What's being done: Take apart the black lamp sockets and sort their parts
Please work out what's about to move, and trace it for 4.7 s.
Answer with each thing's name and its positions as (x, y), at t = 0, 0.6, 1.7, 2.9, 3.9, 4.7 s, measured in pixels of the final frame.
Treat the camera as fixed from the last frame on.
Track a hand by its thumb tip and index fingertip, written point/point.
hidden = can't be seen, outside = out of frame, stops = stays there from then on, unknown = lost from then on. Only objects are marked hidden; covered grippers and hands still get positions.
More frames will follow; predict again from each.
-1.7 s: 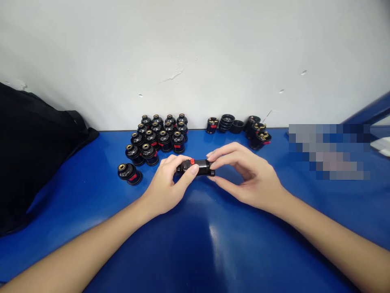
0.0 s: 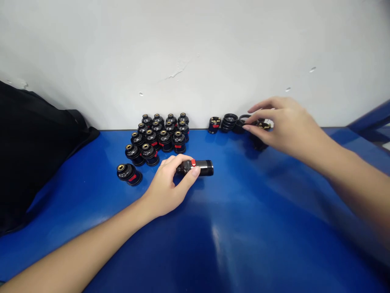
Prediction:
black socket body with red switch: (202, 168) (202, 168) (202, 169) (211, 170) (212, 169) (219, 154)
black domed socket cap: (186, 168) (186, 168) (191, 171) (194, 168) (194, 167) (189, 166)
left hand: (199, 168)/(195, 170) (198, 169)/(195, 170) (200, 174)/(197, 169) (199, 168)/(198, 160) (201, 172)/(202, 160) (197, 163)/(192, 158)
right hand: (247, 121)/(246, 127) (242, 124)/(243, 122) (198, 169)/(207, 186) (204, 182)/(204, 165) (205, 182)/(207, 165) (217, 162)/(218, 137)

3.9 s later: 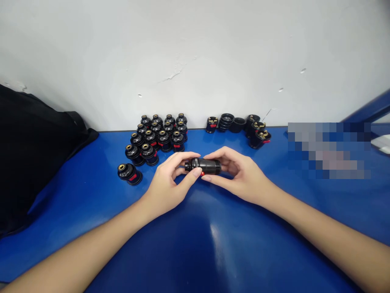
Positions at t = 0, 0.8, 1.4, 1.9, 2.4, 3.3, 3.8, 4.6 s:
black socket body with red switch: (210, 167) (217, 153) (217, 155) (216, 143) (213, 134) stops
black domed socket cap: (193, 165) (188, 164) (192, 162) (192, 162) (193, 163) (216, 130) (230, 114) (228, 115)
left hand: (200, 169)/(201, 158) (195, 161)/(191, 157) (197, 164)/(189, 157) (197, 164)/(188, 159) (198, 167)/(190, 160) (196, 167)/(194, 154) (187, 167)/(194, 146) (186, 165)/(192, 144)
right hand: (203, 179)/(205, 162) (214, 160)/(215, 136) (216, 164)/(216, 152) (215, 165)/(209, 141) (214, 157)/(209, 136) (224, 136)/(219, 140) (235, 119)/(232, 120) (234, 119)/(230, 119)

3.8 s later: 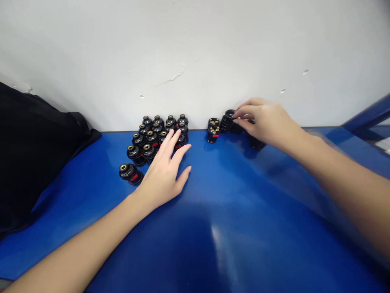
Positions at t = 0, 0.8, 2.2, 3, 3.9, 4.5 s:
black socket body with red switch: (181, 142) (180, 148) (198, 171) stops
black domed socket cap: (181, 138) (178, 142) (186, 171) (187, 169) stops
black threaded socket ring: hidden (182, 155) (208, 172) (209, 168) (210, 170) (211, 171)
left hand: (187, 167)/(195, 147) (187, 166)/(193, 145) (199, 174)/(198, 170) (199, 177)/(198, 166) stops
right hand: (236, 120)/(232, 121) (235, 120)/(231, 120) (205, 182)/(203, 166) (205, 174)/(202, 161) (206, 172)/(202, 165) (205, 181)/(202, 160)

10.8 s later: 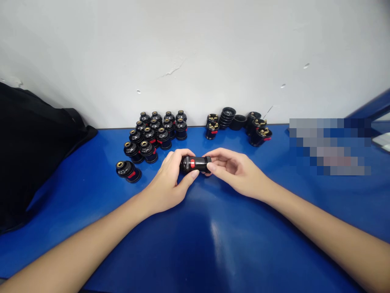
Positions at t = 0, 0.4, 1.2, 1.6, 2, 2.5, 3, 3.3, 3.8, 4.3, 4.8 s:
black threaded socket ring: (208, 164) (209, 165) (209, 164) (210, 164) (211, 162) (223, 141) (242, 115) (240, 115) (240, 115) (242, 112) (242, 112)
right hand: (205, 168)/(203, 161) (204, 179)/(203, 158) (204, 168)/(201, 159) (206, 173)/(204, 159) (209, 172)/(204, 153) (222, 150)/(219, 142) (246, 120)/(245, 120) (242, 119)/(240, 121) (240, 120)/(237, 122) (209, 150)/(210, 149) (204, 166)/(200, 168)

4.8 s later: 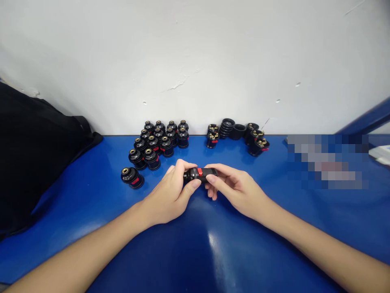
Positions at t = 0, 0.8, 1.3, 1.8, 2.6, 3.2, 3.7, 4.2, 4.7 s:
black socket body with red switch: (207, 173) (208, 176) (207, 173) (209, 173) (216, 166) (215, 148) stops
black domed socket cap: (192, 175) (189, 175) (188, 172) (188, 169) (187, 165) (189, 164) (198, 172) (214, 148) (229, 119)
left hand: (198, 179)/(196, 173) (197, 168)/(192, 177) (197, 169)/(196, 170) (198, 172)/(194, 161) (194, 167)/(189, 158) (196, 168)/(190, 154) (204, 181)/(199, 157) (202, 177)/(197, 155) (193, 172)/(193, 153)
right hand: (205, 175)/(202, 177) (206, 187)/(201, 170) (208, 183)/(203, 169) (207, 183)/(209, 165) (217, 178)/(211, 170) (214, 174)/(210, 152) (212, 183)/(199, 177) (224, 159)/(212, 160) (234, 125)/(229, 125)

